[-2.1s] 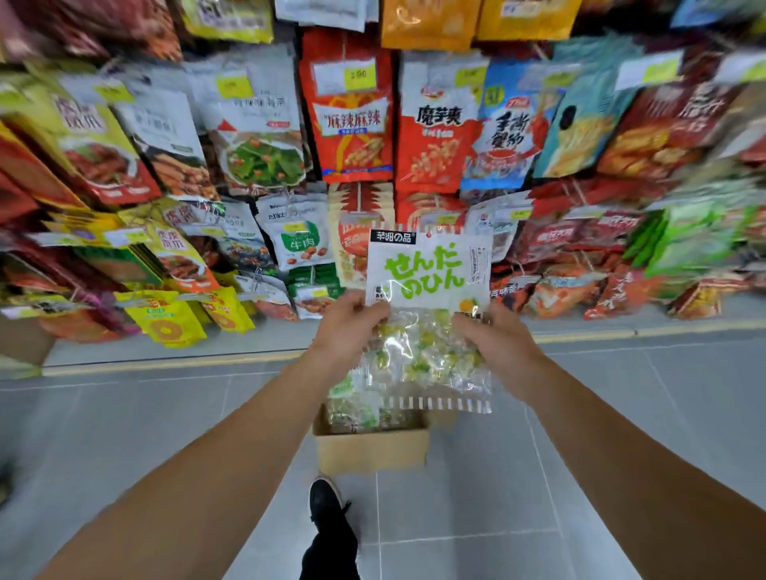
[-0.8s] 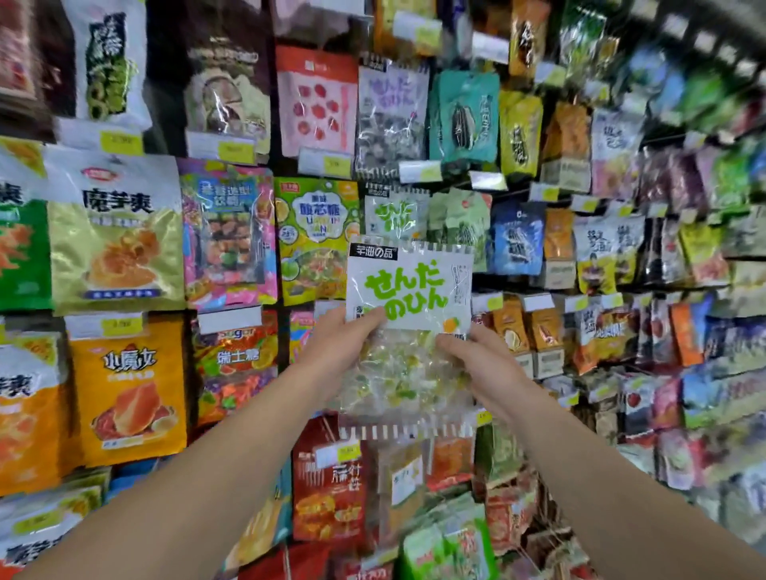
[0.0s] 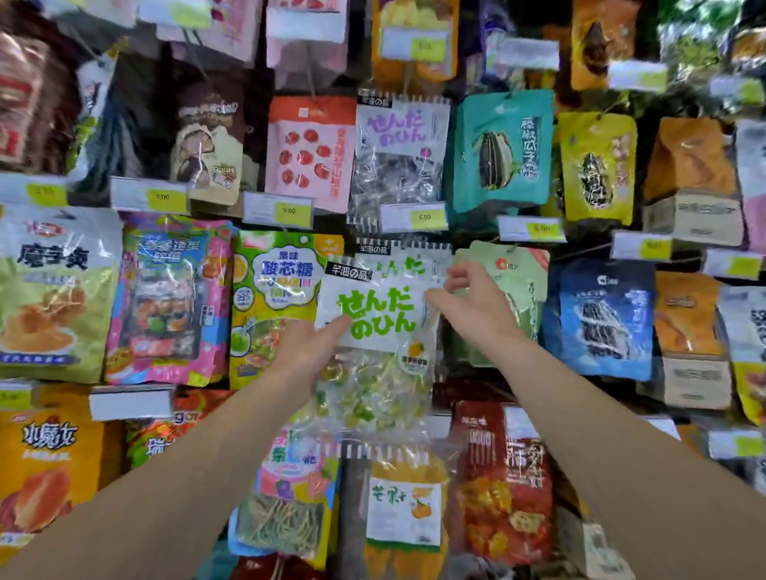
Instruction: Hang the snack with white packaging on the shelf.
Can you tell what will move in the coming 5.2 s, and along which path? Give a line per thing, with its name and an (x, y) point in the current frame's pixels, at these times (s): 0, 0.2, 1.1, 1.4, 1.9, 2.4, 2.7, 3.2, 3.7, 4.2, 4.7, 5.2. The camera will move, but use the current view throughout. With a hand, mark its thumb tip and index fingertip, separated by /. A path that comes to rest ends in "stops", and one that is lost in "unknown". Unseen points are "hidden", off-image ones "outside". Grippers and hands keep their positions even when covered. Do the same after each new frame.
white candy bag with green lettering: (375, 353) (380, 341) (416, 308) (421, 303) (415, 309) (421, 308) (421, 305) (409, 308) (405, 304) (371, 302) (336, 316) hidden
white and yellow price tag holder: (413, 218) (413, 218) (415, 200) (415, 197) (412, 210) (414, 215) (414, 215) (414, 215) (414, 215) (414, 215) (414, 215) hidden
left hand: (347, 316)/(347, 330) (355, 299)/(351, 319) (384, 263)/(377, 279) (392, 255)/(374, 274) (388, 262)/(366, 283) (378, 272)/(370, 294) (371, 341)/(352, 305) (375, 334)/(367, 301) (368, 357)/(364, 314) (343, 364)/(341, 336) (234, 537)/(253, 491) outside
right hand: (428, 287)/(444, 270) (422, 258)/(450, 229) (448, 202)/(445, 189) (449, 205)/(448, 189) (439, 230)/(445, 204) (424, 341)/(446, 282) (428, 346)/(456, 305) (428, 332)/(441, 299) (422, 361)/(441, 325) (390, 366)/(410, 333) (289, 544)/(326, 500) outside

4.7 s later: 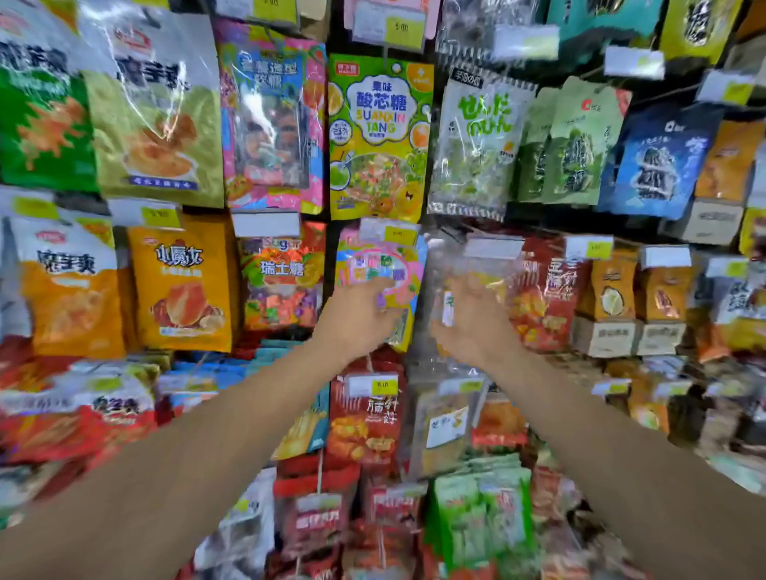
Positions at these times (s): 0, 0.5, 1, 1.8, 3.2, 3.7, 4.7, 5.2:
left hand: (402, 309)/(393, 289) outside outside outside outside outside outside outside
right hand: (432, 317)/(447, 295) outside outside outside outside outside outside outside

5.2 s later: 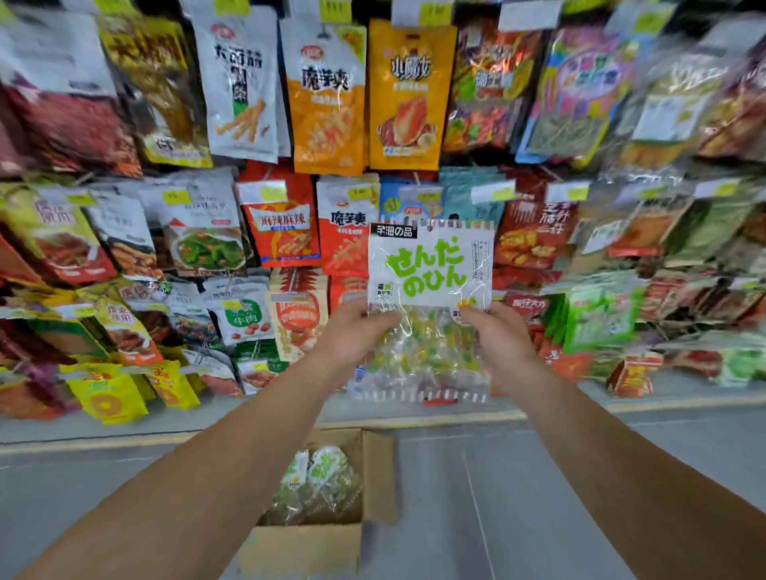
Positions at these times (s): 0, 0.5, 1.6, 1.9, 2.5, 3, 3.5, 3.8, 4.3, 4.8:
white candy bag with green lettering: (427, 311) outside outside outside outside outside outside outside outside outside
left hand: (402, 317)/(396, 323) (706, 176)/(706, 184) outside outside outside outside outside outside outside outside
right hand: (457, 308)/(459, 316) outside outside outside outside outside outside outside outside outside

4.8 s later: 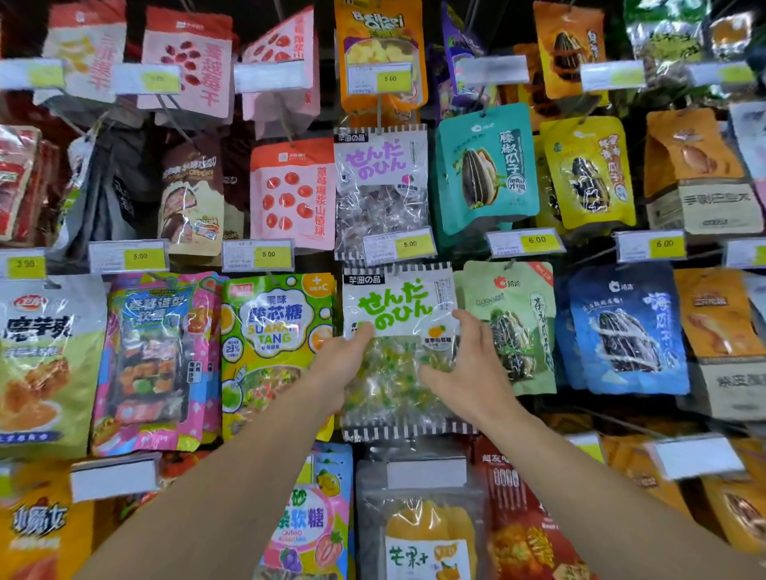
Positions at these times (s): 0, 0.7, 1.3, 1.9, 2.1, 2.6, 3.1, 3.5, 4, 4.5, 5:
white candy bag with green lettering: (403, 353) (401, 344) (392, 341) (390, 323) stops
left hand: (375, 315)/(357, 342) (370, 392)/(364, 338) (345, 415)/(342, 369) outside outside unknown
right hand: (418, 366)/(451, 307) (415, 369)/(438, 327) (396, 399)/(426, 352) outside outside unknown

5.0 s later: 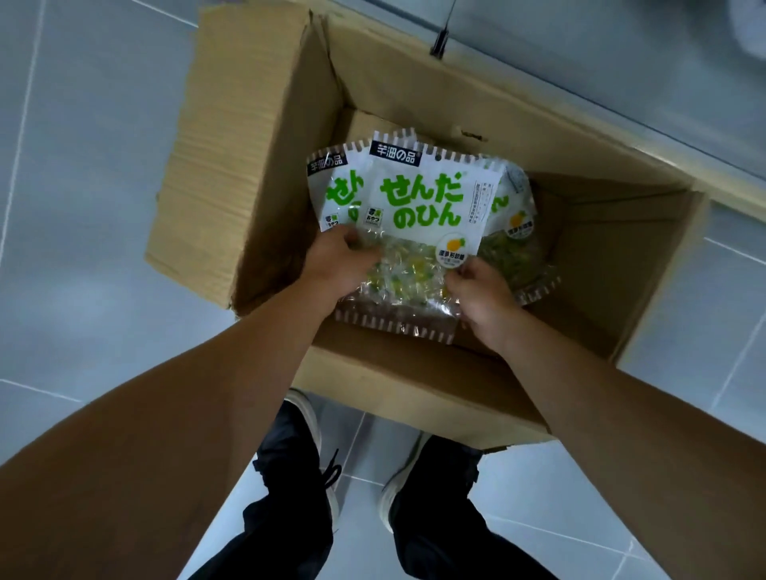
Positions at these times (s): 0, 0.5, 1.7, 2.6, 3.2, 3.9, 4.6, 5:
white candy bag with green lettering: (419, 237) (575, 274) hidden hidden hidden hidden hidden hidden
left hand: (383, 248)/(368, 245) (453, 303)/(401, 312) unknown
right hand: (441, 273)/(437, 265) (646, 342)/(614, 339) unknown

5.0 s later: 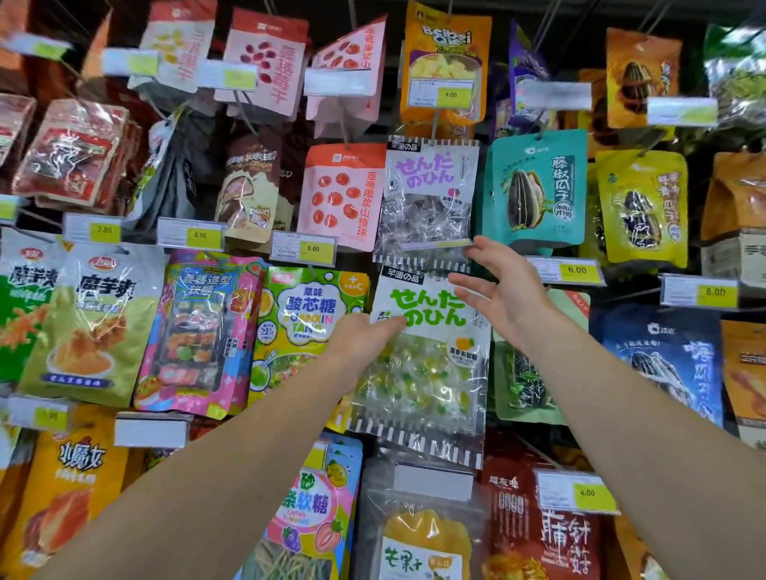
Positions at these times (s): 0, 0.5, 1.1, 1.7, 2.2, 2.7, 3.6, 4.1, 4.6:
white candy bag with green lettering: (425, 362) (419, 355) (428, 358) (424, 353) (424, 352) (411, 347) hidden hidden hidden
left hand: (405, 312)/(371, 316) (403, 305)/(369, 310) (401, 318)/(368, 332) (390, 381)/(388, 335) (396, 403)/(390, 341) (366, 409)/(371, 370) unknown
right hand: (472, 253)/(471, 236) (471, 254)/(472, 236) (463, 351)/(475, 316) (443, 386)/(462, 336) (440, 392)/(461, 340) (423, 419)/(451, 374) unknown

